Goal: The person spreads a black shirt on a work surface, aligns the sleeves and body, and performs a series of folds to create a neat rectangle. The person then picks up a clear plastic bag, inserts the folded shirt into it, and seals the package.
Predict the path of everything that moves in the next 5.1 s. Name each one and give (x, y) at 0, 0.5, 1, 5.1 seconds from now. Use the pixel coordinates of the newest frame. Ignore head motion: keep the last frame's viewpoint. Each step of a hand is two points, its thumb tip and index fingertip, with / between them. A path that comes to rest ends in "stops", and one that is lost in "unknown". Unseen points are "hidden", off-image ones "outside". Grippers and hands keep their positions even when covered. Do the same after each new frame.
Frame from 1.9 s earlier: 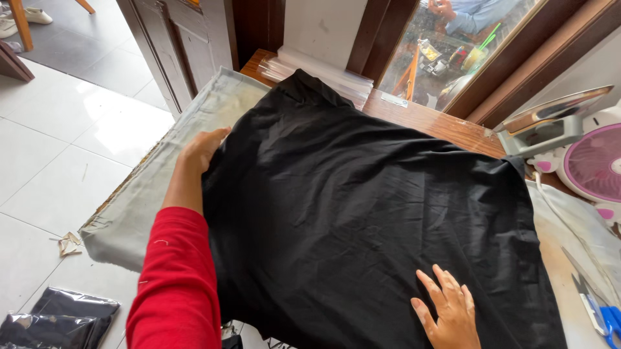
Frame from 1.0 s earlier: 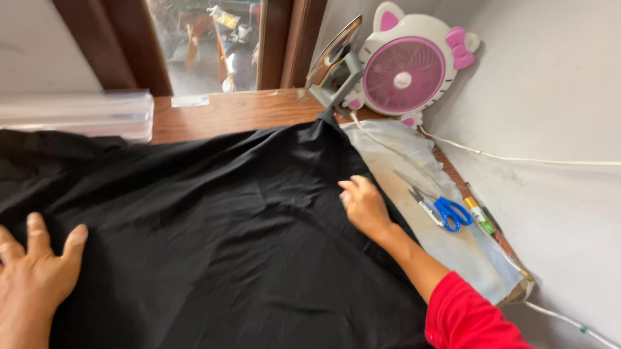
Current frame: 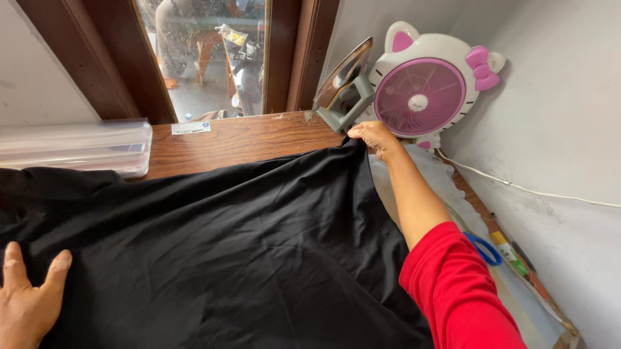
black shirt: (189, 281) (193, 278) (222, 290) (196, 310)
left hand: (67, 260)/(12, 253) (66, 260)/(13, 253) (4, 224)/outside unknown
right hand: (349, 140)/(349, 139) (348, 154)/(349, 154) (355, 140)/(359, 141) (442, 329)/(460, 327)

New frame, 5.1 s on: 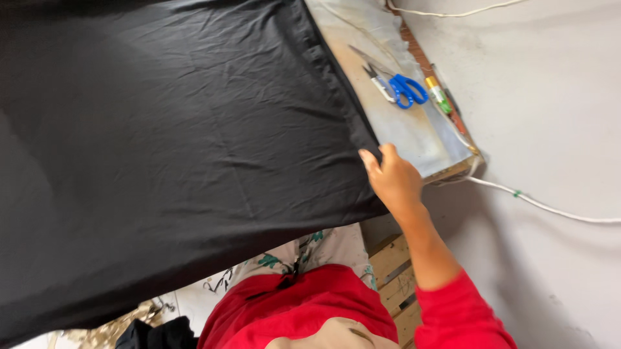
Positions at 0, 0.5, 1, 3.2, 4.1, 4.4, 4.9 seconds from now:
black shirt: (136, 136) (116, 153) (102, 144) (125, 124) (180, 170) (167, 168) (168, 147)
right hand: (363, 160)/(381, 162) (415, 172)/(419, 179) (326, 188)/(329, 165) (329, 34)/(324, 34) (349, 31)/(352, 31) (276, 83)/(276, 63) (279, 84)/(277, 63)

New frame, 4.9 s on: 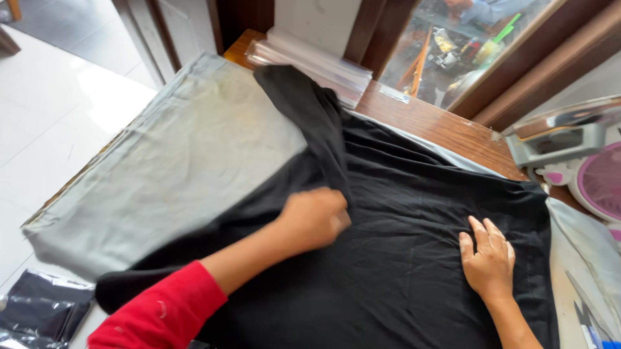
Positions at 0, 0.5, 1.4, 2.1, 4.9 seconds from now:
black shirt: (354, 242) (362, 249) (325, 240) (318, 229) (340, 231)
left hand: (347, 222)/(336, 218) (302, 170)/(303, 160) (227, 127)/(195, 121) (208, 106)/(197, 113) unknown
right hand: (464, 243)/(473, 224) (466, 244)/(474, 226) (467, 242)/(475, 225) (264, 269)/(268, 228) outside

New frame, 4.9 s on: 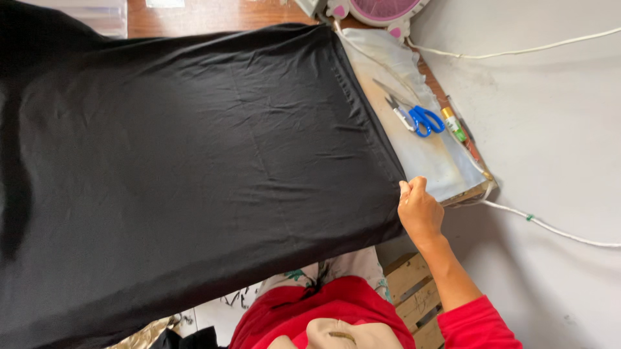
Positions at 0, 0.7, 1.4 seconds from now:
black shirt: (170, 170) (160, 172) (150, 181)
right hand: (403, 192)/(414, 199) (355, 129)/(368, 126) (254, 195)/(257, 169)

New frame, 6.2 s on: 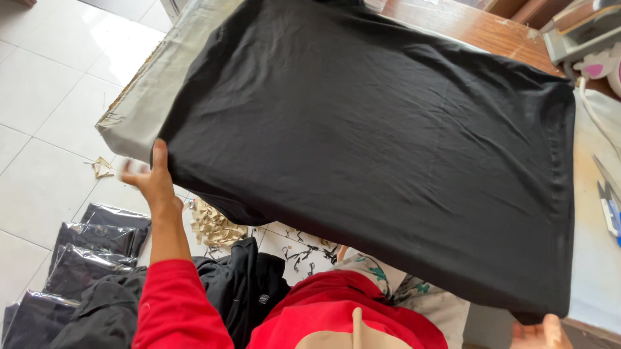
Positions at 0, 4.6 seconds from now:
black shirt: (364, 145) (388, 107)
left hand: (160, 147)/(133, 165) (206, 99)/(191, 91)

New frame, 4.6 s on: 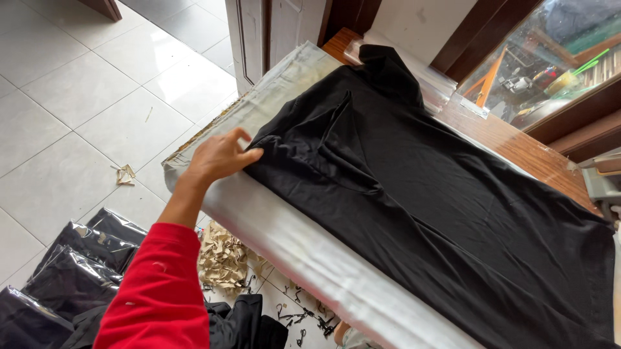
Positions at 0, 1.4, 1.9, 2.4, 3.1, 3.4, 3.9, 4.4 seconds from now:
black shirt: (427, 199) (424, 183) (403, 185) (420, 197) (436, 202) (436, 202) (406, 197) (400, 208)
left hand: (263, 155)/(249, 142) (295, 161)/(293, 144) (386, 206)/(398, 201) (365, 199)/(356, 178) (431, 279)/(452, 257) (347, 233)/(354, 218) (245, 154)/(213, 151) (216, 164)/(200, 161)

